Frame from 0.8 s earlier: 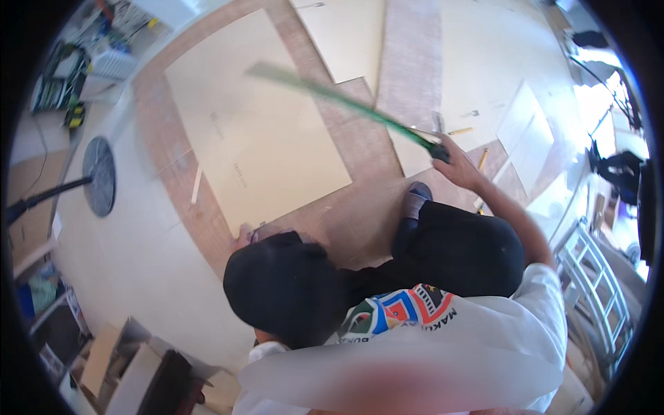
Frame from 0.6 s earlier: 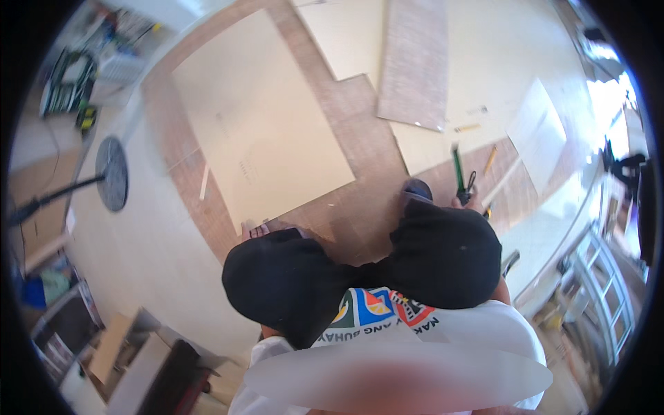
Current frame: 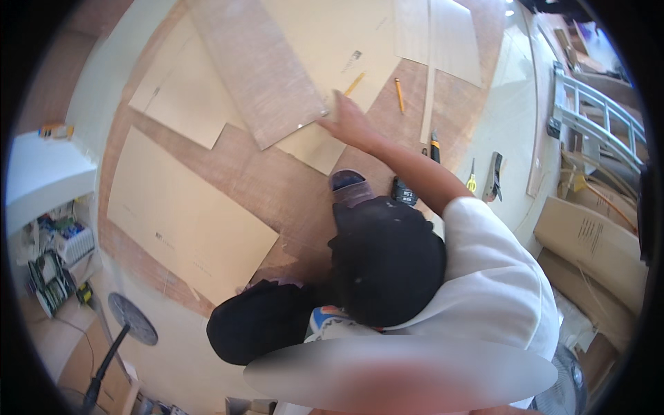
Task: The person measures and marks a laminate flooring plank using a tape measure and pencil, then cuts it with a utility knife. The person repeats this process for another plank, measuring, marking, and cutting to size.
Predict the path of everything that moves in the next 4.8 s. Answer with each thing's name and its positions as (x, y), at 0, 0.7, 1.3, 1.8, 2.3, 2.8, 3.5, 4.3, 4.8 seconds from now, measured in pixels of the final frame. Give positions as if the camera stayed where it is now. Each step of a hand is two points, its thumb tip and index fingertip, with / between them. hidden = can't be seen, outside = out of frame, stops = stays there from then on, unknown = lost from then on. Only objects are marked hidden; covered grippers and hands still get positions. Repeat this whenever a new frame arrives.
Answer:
long brown plywood board: (254, 64) (242, 54) (233, 74) (282, 75) (385, 1) outside outside stops
rectangular light wood-grain laminate sheet: (187, 221) (187, 221) (187, 221) (187, 221) (187, 221) (186, 223) (129, 254) (111, 159) (261, 147)
yellow pencil: (355, 83) (355, 83) (355, 83) (355, 83) (355, 83) (355, 83) (355, 83) (367, 69) (412, 106)
left hand: (242, 286)/(244, 282) (221, 174)/(216, 166) (226, 140)/(217, 148) (260, 138)/(250, 150) (229, 215)/(215, 187) (264, 274)/(249, 255) (131, 313)/(128, 311) (82, 244)/(88, 236) (212, 230)/(212, 230)
right hand: (318, 120)/(338, 91) (283, 117)/(308, 89) (266, 123)/(287, 112) (316, 125)/(327, 122) (377, 27)/(382, 35) (361, 18)/(380, 8) (317, 169)/(311, 147) (335, 81)/(334, 66) (386, 33)/(389, 29)

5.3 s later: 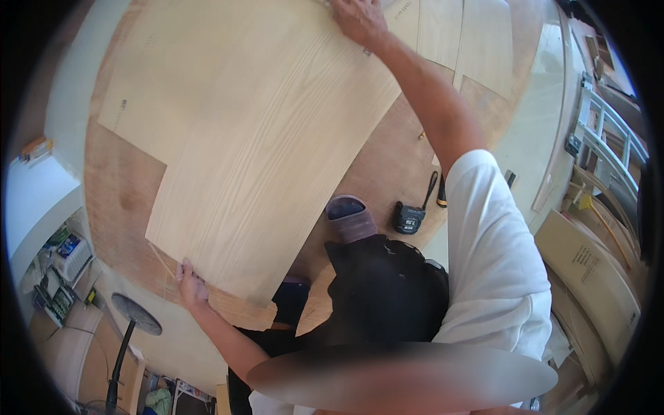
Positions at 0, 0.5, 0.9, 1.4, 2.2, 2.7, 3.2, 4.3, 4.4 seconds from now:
rectangular light wood-grain laminate sheet: (265, 156) (324, 102) (321, 108) (346, 113) (310, 98) (317, 85) (307, 76) (199, 69) (200, 74)
yellow pencil: (422, 135) (422, 135) (429, 157) (434, 151) stops
left hand: (186, 259)/(186, 252) (264, 161)/(257, 162) (285, 151)/(259, 159) (264, 147)/(243, 155) (269, 148)/(248, 154) (260, 149)/(243, 153) (246, 169)/(235, 174) (178, 145)/(169, 148) (180, 147)/(165, 151)
right hand: (339, 14)/(343, 4) (459, 73)/(474, 67) (453, 118)/(465, 115) (389, 137)/(393, 140) (356, 144)/(364, 143) (345, 150)/(356, 146) (323, 168)/(332, 163) (219, 107)/(228, 100) (218, 108)/(227, 101)

